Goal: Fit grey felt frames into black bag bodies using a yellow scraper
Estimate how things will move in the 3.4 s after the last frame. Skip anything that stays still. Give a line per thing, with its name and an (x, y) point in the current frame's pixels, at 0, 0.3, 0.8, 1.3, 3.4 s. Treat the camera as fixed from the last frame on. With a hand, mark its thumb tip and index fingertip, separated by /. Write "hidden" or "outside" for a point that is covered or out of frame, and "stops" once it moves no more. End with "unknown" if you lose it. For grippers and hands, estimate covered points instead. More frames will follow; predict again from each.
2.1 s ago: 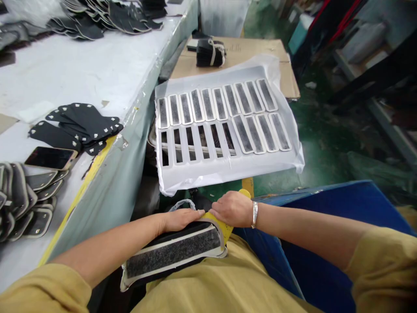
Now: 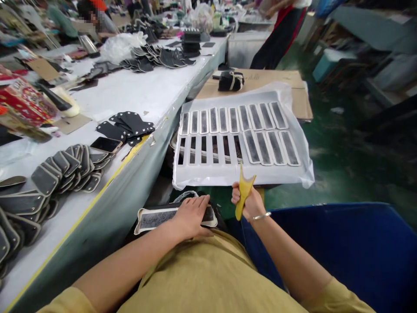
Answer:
yellow scraper: (244, 192) (244, 241) (232, 223) (232, 221) hidden
left hand: (213, 235)/(210, 198) (212, 228)/(211, 200) (212, 227)/(213, 195) (209, 224)/(214, 195) (206, 233)/(211, 196)
right hand: (240, 183)/(235, 187) (241, 234)/(239, 234) (232, 233)/(232, 224) (229, 228)/(229, 222) unknown

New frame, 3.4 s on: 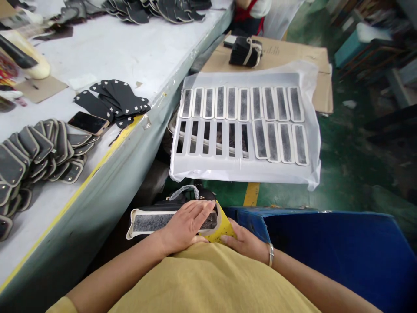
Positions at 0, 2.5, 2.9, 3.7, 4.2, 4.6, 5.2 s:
black bag body with grey felt base: (173, 223) (170, 228) (168, 229) (168, 225) (168, 222) (165, 221) (162, 221)
yellow scraper: hidden (236, 200) (230, 228) (177, 212) (149, 198) (139, 199) (140, 202)
left hand: (207, 242)/(216, 204) (205, 242)/(210, 214) (203, 239)/(208, 215) unknown

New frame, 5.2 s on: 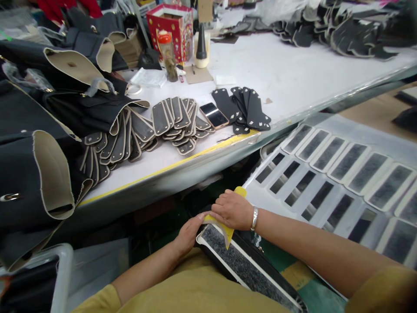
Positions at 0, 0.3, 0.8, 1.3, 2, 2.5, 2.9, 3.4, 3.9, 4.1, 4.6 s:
black bag body with grey felt base: (244, 268) (249, 270) (244, 282) (238, 283) (239, 281) (242, 275) (239, 275) (243, 273) (240, 275) (241, 274) (244, 272)
yellow scraper: (226, 221) (234, 233) (295, 281) outside (195, 296) (194, 274) (192, 270) (191, 269) (184, 260) (183, 256) (188, 251)
left hand: (204, 214)/(214, 215) (212, 217)/(218, 208) (215, 222)/(225, 226) (205, 222)/(219, 225) (192, 243)/(201, 222) (202, 237)/(219, 220) (193, 219)/(203, 206) (189, 204)/(208, 209) (191, 207)/(213, 211) (198, 206)/(216, 213) (203, 206)/(218, 215)
right hand: (210, 214)/(218, 213) (217, 218)/(216, 214) (282, 253)/(276, 258) outside (199, 269)/(187, 284) (194, 255)/(183, 263) (192, 249)/(182, 259) (191, 246)/(180, 260) (185, 239)/(175, 247) (185, 237)/(175, 244) (186, 236)/(176, 243)

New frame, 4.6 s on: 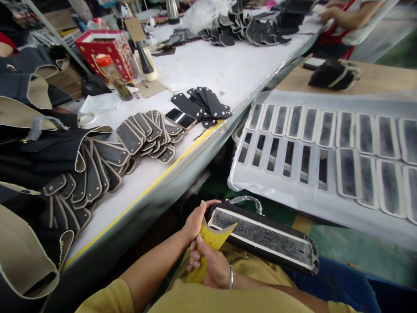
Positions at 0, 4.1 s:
black bag body with grey felt base: (262, 238) (232, 240)
left hand: (204, 200)/(220, 203) (204, 226)/(207, 206)

